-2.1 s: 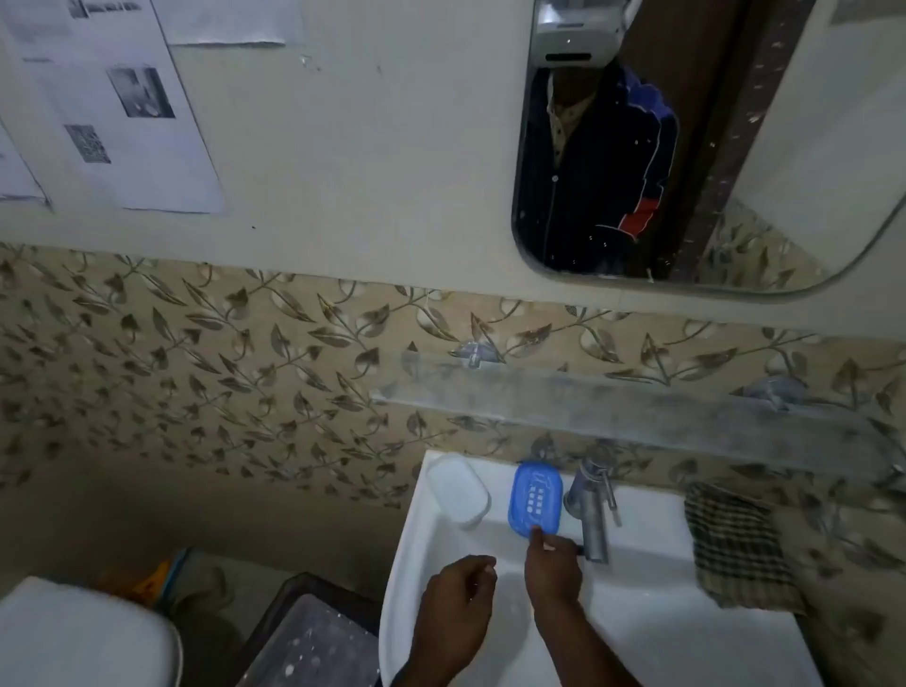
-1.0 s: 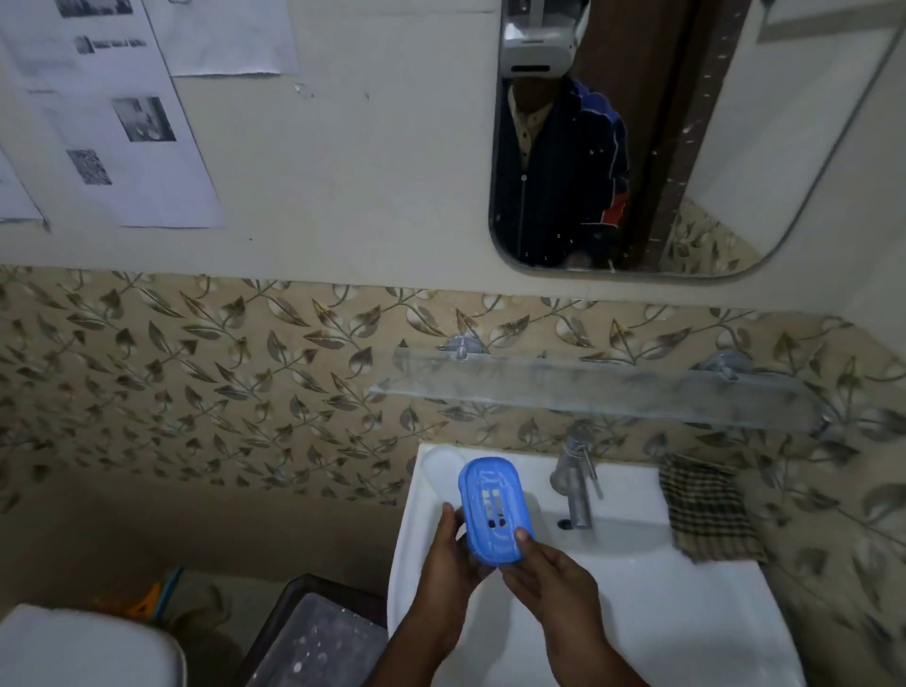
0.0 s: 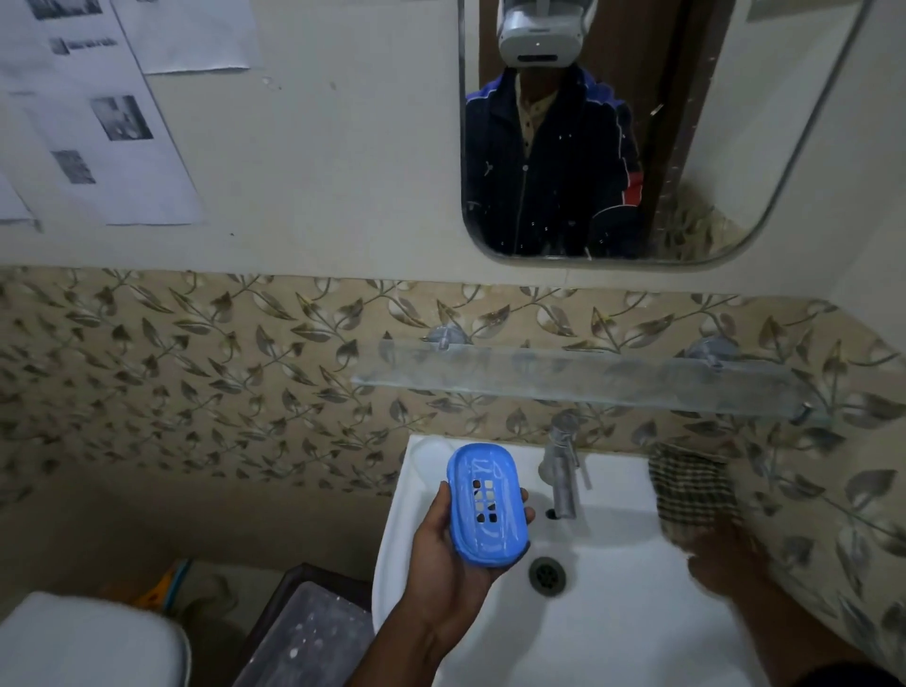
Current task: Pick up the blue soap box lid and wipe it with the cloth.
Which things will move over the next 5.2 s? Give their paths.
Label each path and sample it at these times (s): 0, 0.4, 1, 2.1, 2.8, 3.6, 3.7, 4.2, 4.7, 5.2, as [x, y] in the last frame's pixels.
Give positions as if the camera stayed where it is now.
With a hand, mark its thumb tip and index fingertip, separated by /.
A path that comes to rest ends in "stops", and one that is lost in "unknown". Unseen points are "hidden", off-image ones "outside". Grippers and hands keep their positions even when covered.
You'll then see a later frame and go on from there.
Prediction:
blue slotted soap box lid: [487, 504] [498, 486] [493, 517] [504, 542] [509, 541] [502, 513] [504, 516] [495, 499] [488, 495] [487, 506]
checkered cloth: [694, 494] [694, 489] [539, 506] [500, 514] [530, 513] [536, 571] [544, 621] [531, 619] [536, 613] [510, 594]
left hand: [450, 489]/[504, 492] [458, 471]/[508, 471] [466, 480]/[525, 481] [481, 494]/[539, 500] [485, 492]/[545, 498] [479, 482]/[544, 483] [477, 479]/[536, 474] [468, 466]/[531, 469] [461, 461]/[507, 437] [474, 473]/[542, 483]
right hand: [691, 548]/[696, 532] [704, 518]/[701, 523] [598, 484]/[587, 482] [522, 536]/[486, 502] [523, 496]/[507, 494] [530, 512]/[523, 521] [526, 549]/[527, 551] [500, 568]/[511, 571] [487, 578]/[487, 540] [482, 590]/[493, 523]

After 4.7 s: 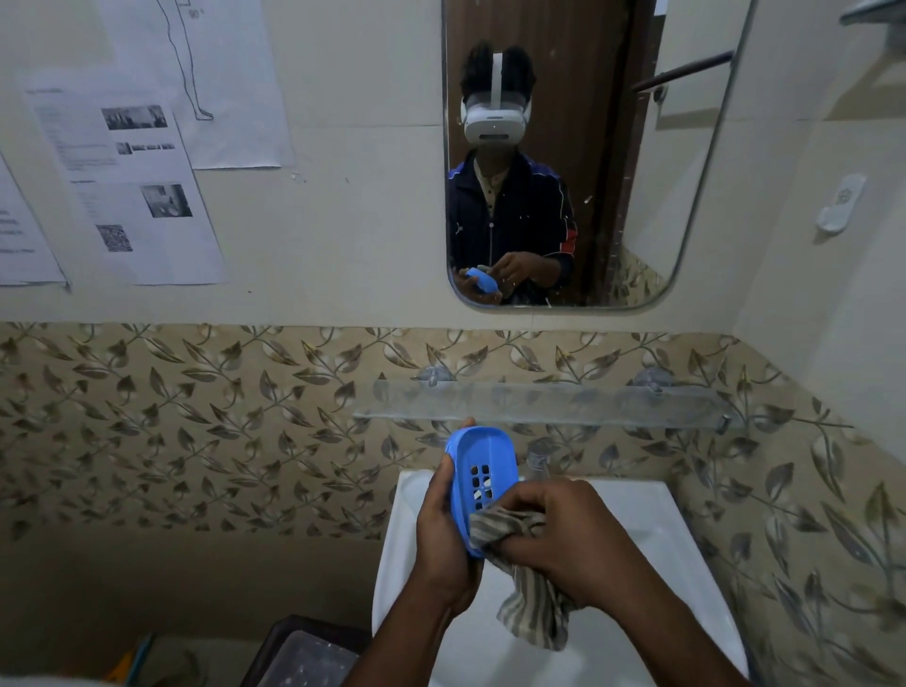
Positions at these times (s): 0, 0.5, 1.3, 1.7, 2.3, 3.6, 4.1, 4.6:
blue slotted soap box lid: [481, 487] [481, 495] [512, 529] [516, 524] [501, 522] [480, 519] [476, 521] [448, 489]
checkered cloth: [524, 569] [503, 555] [502, 489] [528, 482] [501, 520] [508, 499] [492, 496] [471, 547]
left hand: [459, 460]/[493, 444] [470, 470]/[523, 477] [408, 532]/[383, 511] [496, 482]/[532, 494] [521, 497]/[510, 494] [476, 456]/[494, 461] [464, 469]/[492, 474] [432, 437]/[480, 463]
right hand: [486, 539]/[484, 513] [483, 550]/[488, 495] [526, 488]/[483, 441] [539, 464]/[502, 426] [515, 506]/[472, 477] [518, 475]/[481, 427] [508, 496]/[468, 444] [485, 535]/[445, 491]

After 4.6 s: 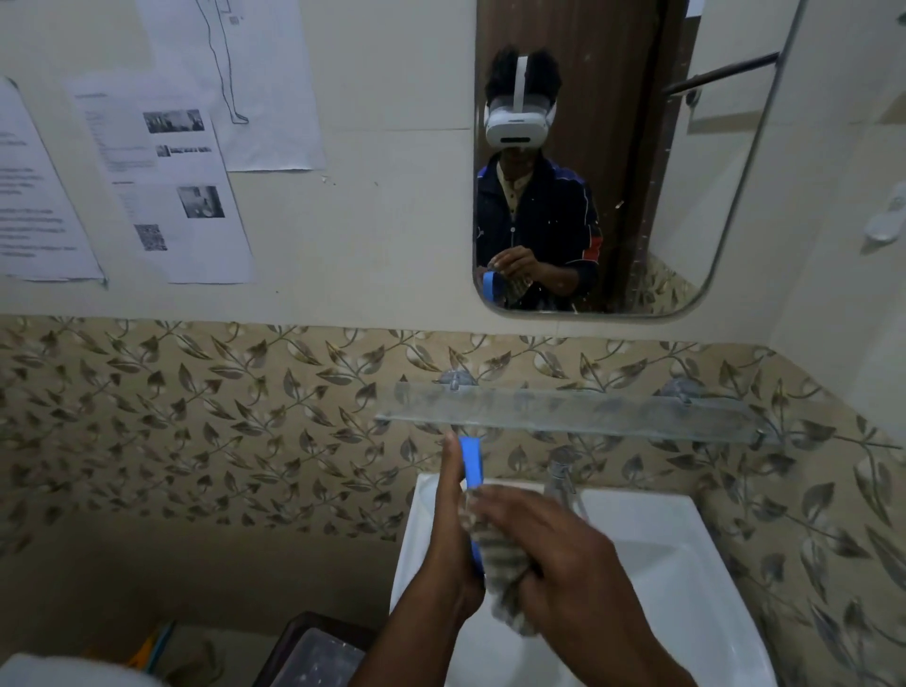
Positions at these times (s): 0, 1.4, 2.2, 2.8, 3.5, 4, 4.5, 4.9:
blue slotted soap box lid: [473, 496] [487, 462] [492, 469] [510, 498] [520, 482] [524, 497] stops
checkered cloth: [498, 558] [546, 530] [551, 509] [570, 532] [584, 528] [595, 518] [574, 505] [544, 463]
left hand: [457, 442]/[506, 471] [460, 448]/[498, 448] [506, 466]/[486, 438] [534, 502]/[514, 455] [545, 490]/[522, 438] [550, 503]/[530, 443] [553, 497]/[529, 451] [501, 460]/[544, 466]
right hand: [512, 546]/[473, 499] [567, 547]/[534, 470] [563, 502]/[539, 443] [570, 514]/[536, 468] [584, 511]/[557, 458] [603, 499]/[568, 453] [587, 510]/[554, 461] [555, 469]/[534, 443]

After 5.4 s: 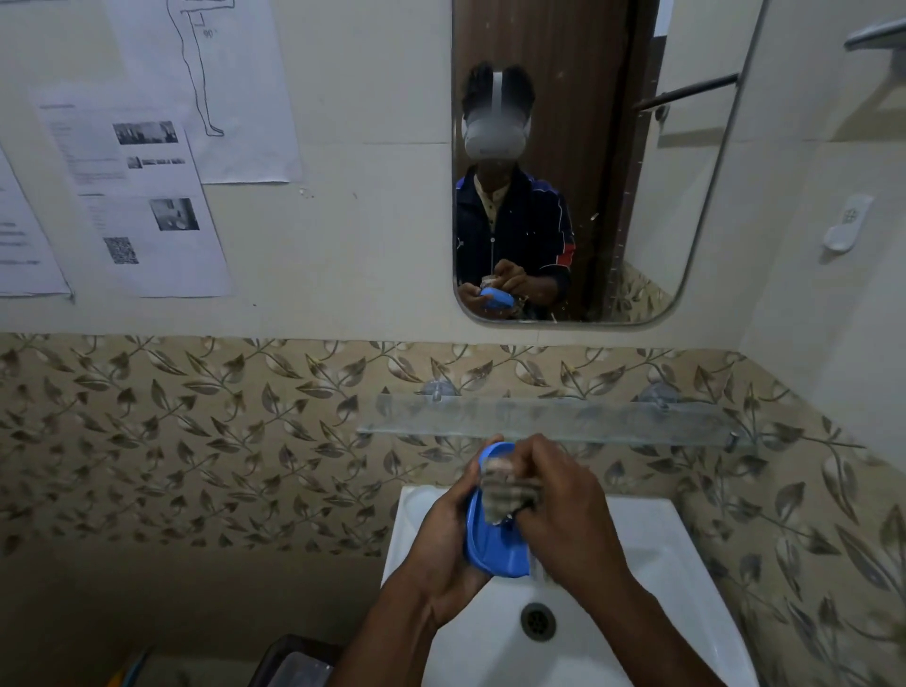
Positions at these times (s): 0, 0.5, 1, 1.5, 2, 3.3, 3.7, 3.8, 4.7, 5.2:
blue slotted soap box lid: [497, 514] [504, 515] [516, 518] [493, 485] [498, 478] [497, 480] [507, 485] [505, 488] [513, 517] [517, 495]
checkered cloth: [510, 496] [519, 499] [533, 486] [532, 528] [523, 483] [537, 514] [537, 479] [534, 484] [546, 508] [568, 476]
left hand: [487, 472]/[527, 476] [488, 474]/[531, 473] [492, 474]/[525, 462] [465, 457]/[506, 444] [464, 449]/[503, 429] [460, 453]/[510, 437] [490, 456]/[525, 443] [490, 457]/[515, 442] [495, 472]/[518, 473] [500, 458]/[526, 454]
right hand: [522, 506]/[517, 486] [538, 503]/[542, 492] [539, 483]/[553, 477] [531, 511]/[540, 497] [539, 469]/[532, 458] [535, 497]/[516, 467] [535, 464]/[524, 431] [533, 469]/[527, 441] [551, 481]/[512, 444] [569, 440]/[534, 412]

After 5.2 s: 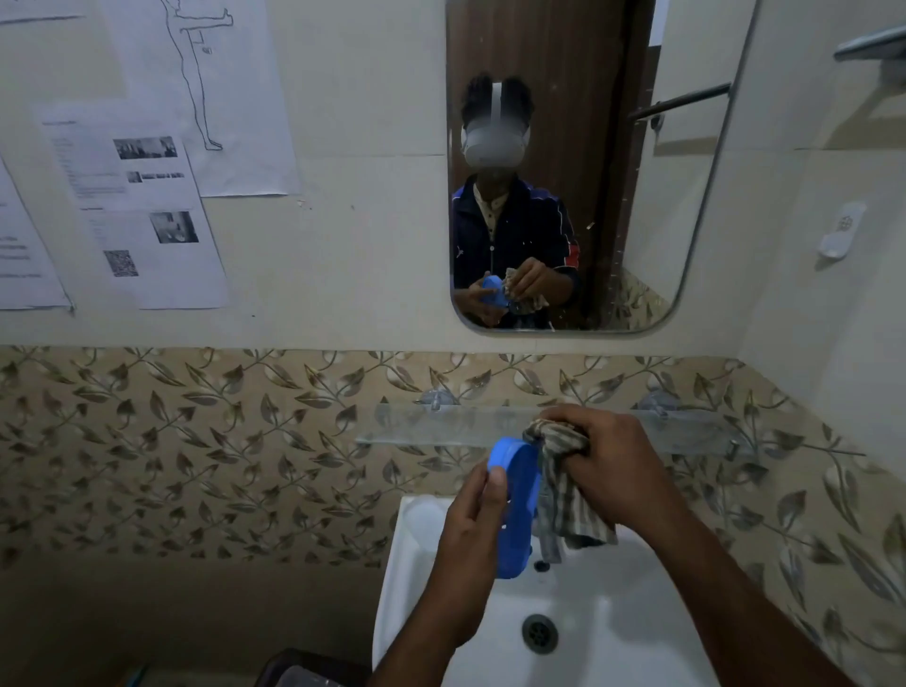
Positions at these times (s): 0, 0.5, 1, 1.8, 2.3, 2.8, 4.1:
blue slotted soap box lid: [514, 507] [480, 494] [480, 526] [504, 536] [494, 534] [483, 530] [467, 496]
checkered cloth: [565, 487] [553, 520] [506, 532] [516, 501] [514, 506] [515, 535] [474, 574]
left hand: [496, 470]/[523, 465] [440, 464]/[485, 460] [463, 459]/[513, 481] [488, 481]/[522, 486] [477, 472]/[524, 476] [471, 469]/[503, 455] [448, 447]/[480, 433]
right hand: [566, 451]/[530, 423] [536, 484]/[524, 460] [505, 520]/[469, 472] [515, 493]/[492, 457] [506, 484]/[491, 449] [492, 475]/[487, 469] [484, 576]/[442, 545]

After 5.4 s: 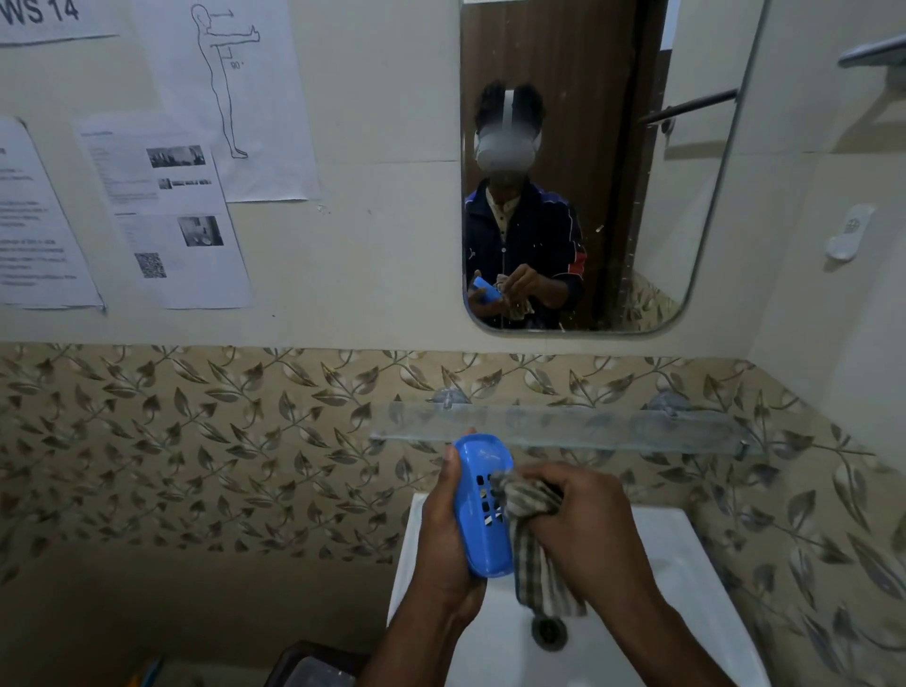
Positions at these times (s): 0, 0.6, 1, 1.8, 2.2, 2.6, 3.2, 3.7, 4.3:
blue slotted soap box lid: [487, 504] [496, 516] [507, 513] [502, 480] [500, 497] [504, 496] [483, 477] [502, 513] [498, 509]
checkered cloth: [538, 541] [523, 506] [531, 491] [545, 484] [534, 480] [546, 484] [539, 540] [518, 493] [532, 521]
left hand: [477, 464]/[517, 460] [499, 487]/[531, 466] [490, 455]/[532, 456] [472, 438]/[522, 431] [477, 440]/[519, 436] [482, 443]/[514, 431] [460, 430]/[487, 427] [485, 455]/[525, 454] [484, 454]/[528, 461]
right hand: [527, 510]/[501, 483] [521, 492]/[491, 452] [526, 478]/[496, 434] [537, 453]/[518, 415] [529, 457]/[499, 420] [527, 436]/[517, 420] [514, 492]/[516, 501] [522, 485]/[488, 448] [512, 490]/[489, 466]

